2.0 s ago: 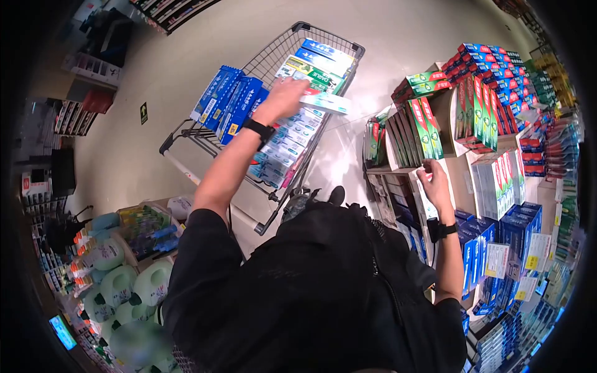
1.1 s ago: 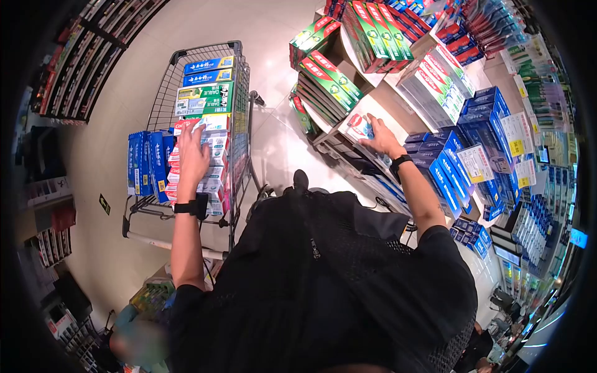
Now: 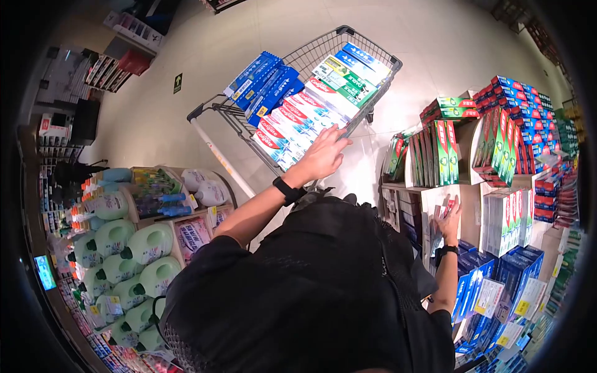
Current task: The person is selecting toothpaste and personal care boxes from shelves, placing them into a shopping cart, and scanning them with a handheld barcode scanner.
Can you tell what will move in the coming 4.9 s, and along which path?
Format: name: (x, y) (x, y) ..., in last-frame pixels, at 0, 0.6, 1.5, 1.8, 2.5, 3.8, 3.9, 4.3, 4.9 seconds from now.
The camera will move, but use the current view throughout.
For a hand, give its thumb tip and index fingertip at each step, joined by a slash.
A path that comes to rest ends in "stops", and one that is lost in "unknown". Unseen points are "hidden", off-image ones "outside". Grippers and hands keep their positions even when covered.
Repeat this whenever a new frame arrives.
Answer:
wire shopping cart: (298, 107) (298, 107) (301, 116) (301, 116) (301, 116) (293, 92) (291, 91) (290, 76) (302, 51)
white Colgate toothpaste pack: (445, 214) (436, 179) (332, 97) (327, 97) (341, 91) (348, 76) stops
left hand: (338, 154)/(349, 139) (264, 148)/(266, 139) (237, 160)/(232, 146) (237, 160)/(233, 147) (237, 160)/(231, 148) (224, 103)/(225, 107) (223, 102)/(223, 105) (222, 84)/(223, 88) (243, 53)/(243, 56)
right hand: (438, 207)/(458, 193) (429, 201)/(448, 172) (330, 121)/(329, 93) (319, 114)/(319, 88) (327, 119)/(333, 88) (251, 173)/(263, 171) (249, 172)/(261, 170) (239, 152)/(250, 148) (245, 113)/(253, 112)

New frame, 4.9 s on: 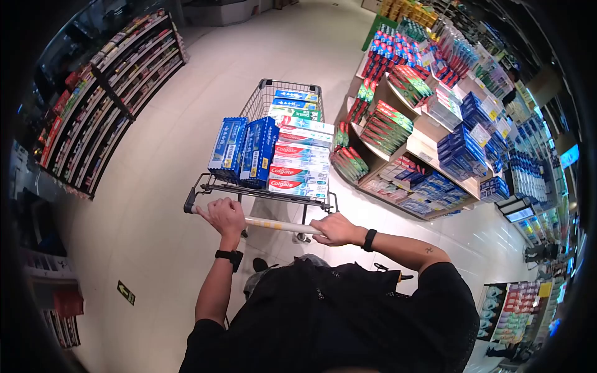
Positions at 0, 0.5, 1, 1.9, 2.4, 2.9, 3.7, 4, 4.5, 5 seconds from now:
wire shopping cart: (275, 151) (266, 133) (258, 116) (250, 109) (249, 110) (250, 106) (256, 103) stops
green and red toothpaste boxes: hidden hidden hidden (398, 87) (398, 87) (398, 88) (408, 76) (393, 61) (356, 56) (307, 39)
left hand: (231, 199)/(231, 204) (207, 159)/(206, 164) (202, 134)/(201, 136) (261, 146)/(252, 147) (254, 145)/(246, 146) (271, 111)/(255, 117) (324, 75)/(314, 80) (343, 51)/(338, 48) (353, 64)/(353, 45) (302, 49)/(293, 42)
right hand: (314, 234)/(317, 227) (276, 208)/(280, 199) (267, 193)/(262, 170) (360, 140)/(360, 136) (398, 88)/(405, 81) (401, 91)/(408, 77) (415, 85)/(420, 73) (401, 67)/(401, 53) (369, 58)/(358, 43) (362, 46)/(357, 31)

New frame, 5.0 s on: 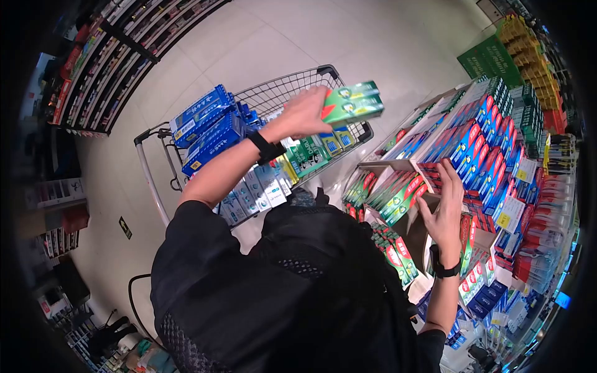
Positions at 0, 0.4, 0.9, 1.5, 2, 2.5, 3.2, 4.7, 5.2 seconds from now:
green and red toothpaste boxes: (349, 104) (293, 84) (313, 93) (304, 142) (296, 138) (300, 146) stops
green and red toothpaste boxes: hidden hidden (457, 230) (457, 230) (464, 223) (447, 208) (343, 131) (318, 119) (324, 125)
green and red toothpaste boxes: hidden hidden hidden hidden hidden hidden (451, 239) (451, 221) (451, 228)
left hand: (327, 123)/(324, 93) (283, 99)/(275, 78) (296, 109)/(295, 84) (285, 139)/(310, 124) (275, 147)/(303, 117) (310, 123)/(324, 90) (320, 119)/(336, 109) (307, 116)/(321, 98) (323, 136)/(332, 117)
right hand: (423, 196)/(441, 163) (421, 213)/(435, 187) (420, 220)/(432, 201) (458, 231)/(467, 226) (461, 233)/(472, 227) (444, 226)/(455, 210) (378, 164)/(388, 140) (439, 227)/(463, 212) (438, 229)/(460, 230)

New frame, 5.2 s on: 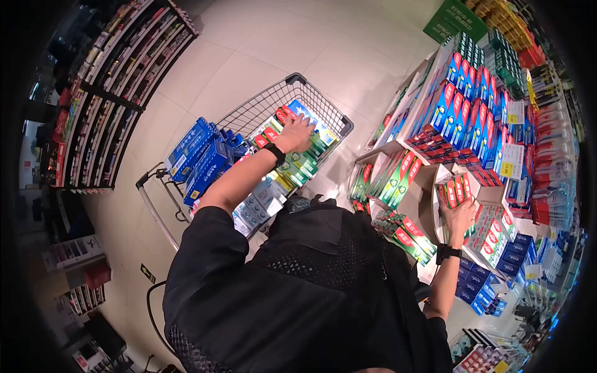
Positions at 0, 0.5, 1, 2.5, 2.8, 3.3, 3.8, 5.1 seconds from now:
green and red toothpaste boxes: (456, 199) (455, 202) (440, 198) (298, 140) (305, 135) (298, 135) stops
green and red toothpaste boxes: hidden hidden hidden (461, 202) (466, 203) (462, 187) (382, 174) (296, 130)
left hand: (308, 142)/(313, 123) (339, 181)/(346, 162) (381, 197)/(400, 157) (270, 128)/(294, 111) (276, 133)/(302, 105) (283, 113)/(292, 94) (344, 182)/(372, 149) (279, 157)/(299, 143)
right hand: (444, 204)/(467, 199) (443, 210)/(464, 202) (437, 212)/(456, 189) (408, 187)/(416, 162) (453, 200)/(469, 188) (460, 206)/(473, 196) (399, 192)/(404, 177) (381, 197)/(378, 184)

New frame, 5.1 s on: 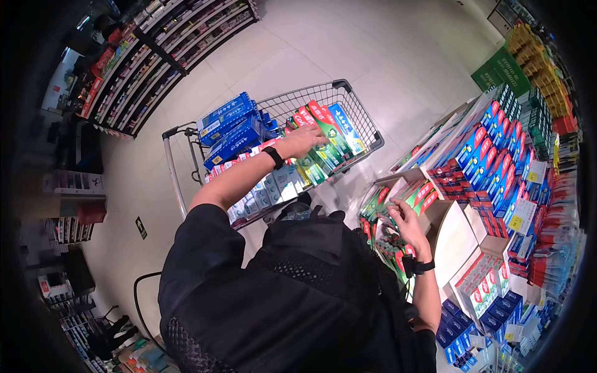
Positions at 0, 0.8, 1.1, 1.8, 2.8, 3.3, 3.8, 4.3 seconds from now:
wire shopping cart: (271, 149) (271, 149) (275, 161) (269, 153) (284, 136) (288, 134) (294, 123) (293, 113)
green and red toothpaste boxes: (328, 129) (346, 118) stops
left hand: (307, 147)/(329, 139) (182, 194)/(175, 176) (195, 201)/(188, 183) (196, 194)/(196, 185) (200, 120)/(203, 116) (201, 119)/(206, 117) (205, 108)/(208, 108) (209, 93)/(211, 95)
right hand: (391, 209)/(391, 197) (349, 227)/(349, 218) (261, 245)/(271, 244) (196, 225)/(204, 216) (200, 202)/(205, 199) (207, 199)/(209, 197) (218, 190)/(219, 190) (144, 154)/(158, 154)

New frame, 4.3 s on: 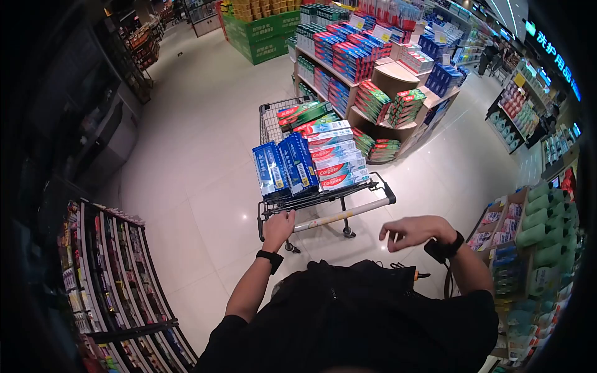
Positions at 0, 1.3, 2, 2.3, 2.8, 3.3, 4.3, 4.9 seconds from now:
wire shopping cart: (310, 166) (304, 163) (302, 153) (303, 152) (283, 133) (269, 114) (249, 78) (247, 66)
black handheld barcode scanner: (437, 252) (371, 177) (362, 169) (355, 166) (326, 152) (313, 133) (280, 83) (276, 70)
left hand: (293, 209)/(287, 218) (285, 209)/(280, 216) (281, 204)/(271, 193) (282, 202)/(272, 196) (261, 179)/(252, 175) (247, 154)/(239, 150) (228, 104)/(224, 102) (225, 82)/(222, 81)
right hand: (390, 249)/(383, 238) (381, 188)/(382, 184) (373, 173)/(376, 169) (369, 170)/(371, 166) (334, 154)/(336, 147) (312, 132)/(317, 125) (286, 76)/(287, 74) (278, 64)/(279, 60)

